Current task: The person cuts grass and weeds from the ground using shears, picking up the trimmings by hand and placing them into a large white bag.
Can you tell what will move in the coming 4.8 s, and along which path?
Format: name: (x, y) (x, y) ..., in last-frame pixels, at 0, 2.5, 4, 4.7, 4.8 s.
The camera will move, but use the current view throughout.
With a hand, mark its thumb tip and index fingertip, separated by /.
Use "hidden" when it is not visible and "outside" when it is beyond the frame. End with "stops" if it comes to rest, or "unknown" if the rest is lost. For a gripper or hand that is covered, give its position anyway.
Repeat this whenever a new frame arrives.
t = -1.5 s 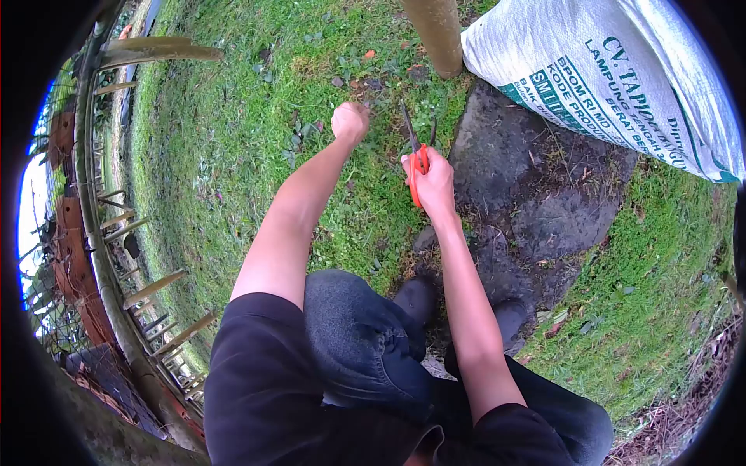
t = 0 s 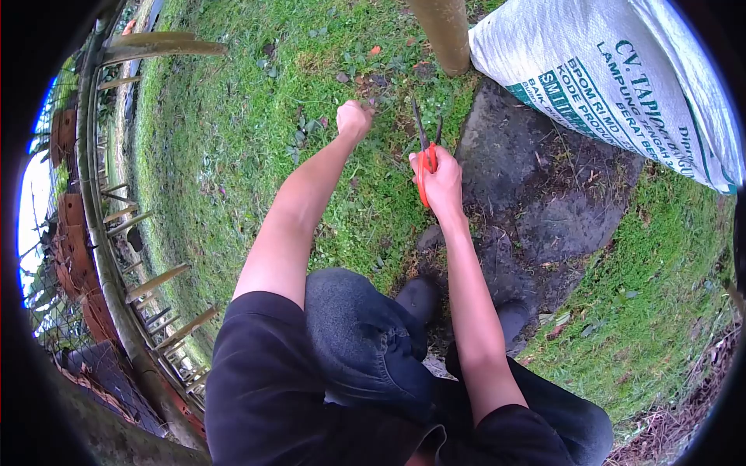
orange-handled shears: (424, 150) (661, 253) (412, 174) (418, 179) (422, 180)
left hand: (373, 112)/(368, 113) (704, 173)/(663, 120) (352, 197)/(349, 196) (359, 157)/(357, 153) (358, 153)/(355, 151)
right hand: (412, 156)/(422, 162) (607, 231)/(606, 220) (394, 182)/(406, 183) (402, 187)/(415, 194) (407, 187)/(420, 196)

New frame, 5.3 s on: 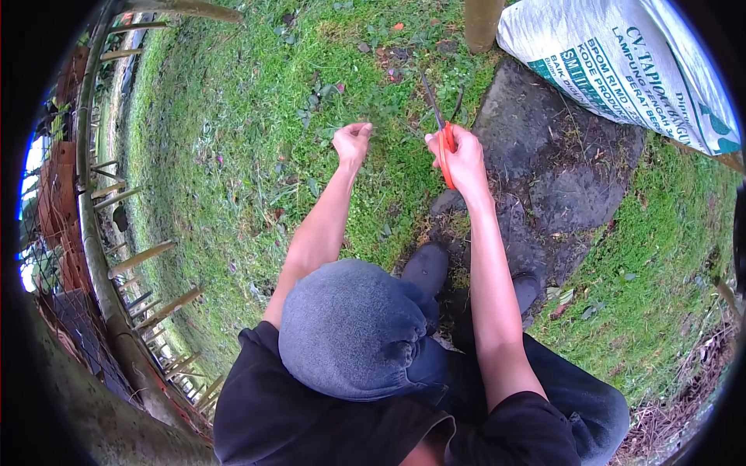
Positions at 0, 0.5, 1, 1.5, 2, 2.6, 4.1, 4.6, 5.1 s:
orange-handled shears: (443, 130) (441, 131) (441, 134) (428, 138) (415, 145) (488, 143) hidden hidden (681, 202)
small pinch of grass clippings: (378, 129) (326, 137) (347, 117) (342, 120) (338, 132) (430, 106) hidden hidden hidden
left hand: (369, 124)/(366, 125) (317, 129)/(316, 129) (353, 111)/(340, 107) (346, 112)/(341, 118) (332, 116)/(334, 117) (423, 109)/(428, 106) unknown
right hand: (427, 137)/(439, 146) (426, 137)/(436, 146) (428, 140)/(441, 148) (419, 145)/(430, 151) (407, 155)/(419, 159) (473, 132)/(482, 145) unknown

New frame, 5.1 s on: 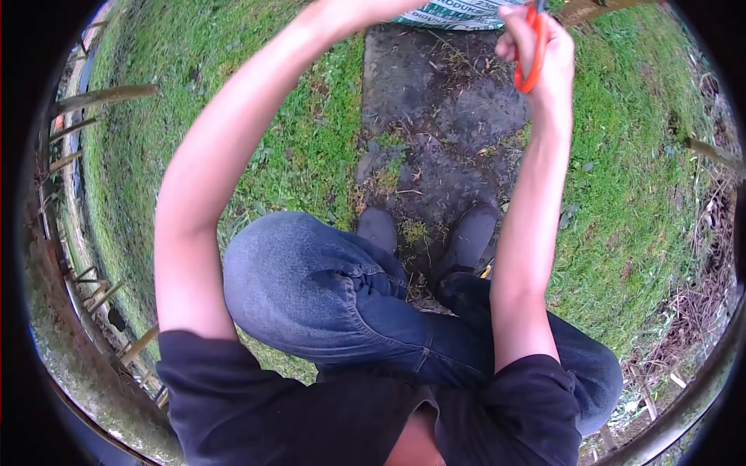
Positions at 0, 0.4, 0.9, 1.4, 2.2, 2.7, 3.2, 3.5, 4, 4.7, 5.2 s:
orange-handled shears: (536, 26) (517, 25) (500, 29) (518, 46) (526, 36) (558, 20) (597, 5) (413, 20) outside (543, 161) (602, 270)
left hand: outside (396, 134)/(394, 132) (409, 129)/(403, 118) (435, 114)/(431, 109) (414, 84)/(408, 81) unknown
right hand: (500, 10)/(500, 15) (483, 14)/(486, 20) (465, 21)/(467, 26) (484, 45)/(490, 51) (492, 35)/(498, 42) unknown

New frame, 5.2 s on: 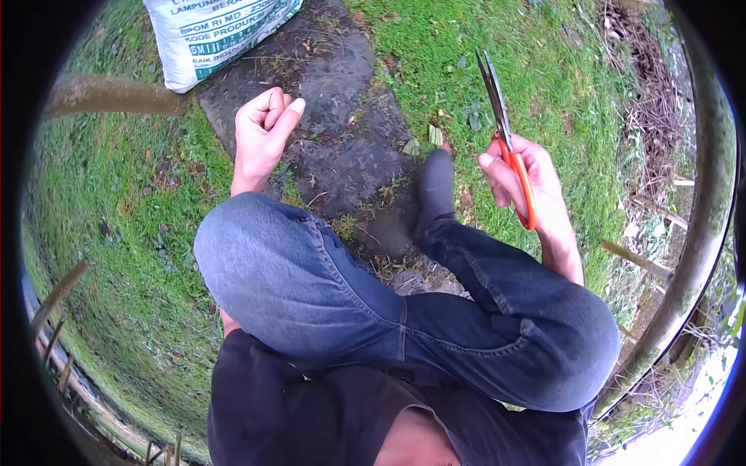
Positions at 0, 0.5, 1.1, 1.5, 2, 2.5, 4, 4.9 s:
orange-handled shears: (507, 142) (486, 115) (346, 107) (323, 127) (354, 149) (443, 170) (450, 157) (451, 167)
bunch of weeds and dry stems: hidden hidden hidden hidden hidden (384, 274) (389, 186) (371, 206)
left hand: (301, 106)/(267, 127) (291, 131)/(261, 162) (274, 278)/(273, 306) (261, 359)/(276, 379) (306, 281)/(301, 286) (382, 277)/(379, 269) (388, 194)/(379, 191) (365, 208)/(360, 209)
right hand: (476, 158)/(483, 162) (461, 123)/(464, 129) (329, 126)/(336, 130) (308, 148)/(315, 152) (334, 168)/(342, 169) (416, 184)/(420, 185) (431, 168)/(435, 170) (431, 181)/(436, 181)

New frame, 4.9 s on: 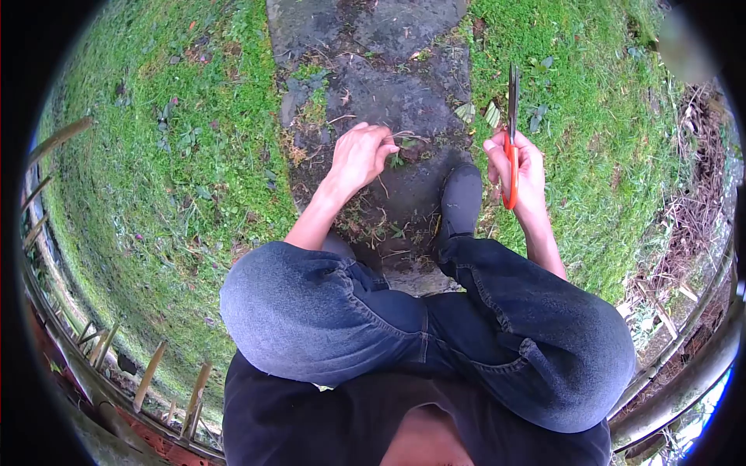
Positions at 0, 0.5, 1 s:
orange-handled shears: (512, 140) (468, 133) (409, 120)
bunch of weeds and dry stems: (400, 148) (328, 146) (261, 159)
left hand: (393, 147)/(386, 146) (321, 158)/(314, 156) (259, 168)/(251, 167)
right hand: (484, 144)/(488, 147) (439, 142)/(447, 144) (383, 137)/(394, 137)

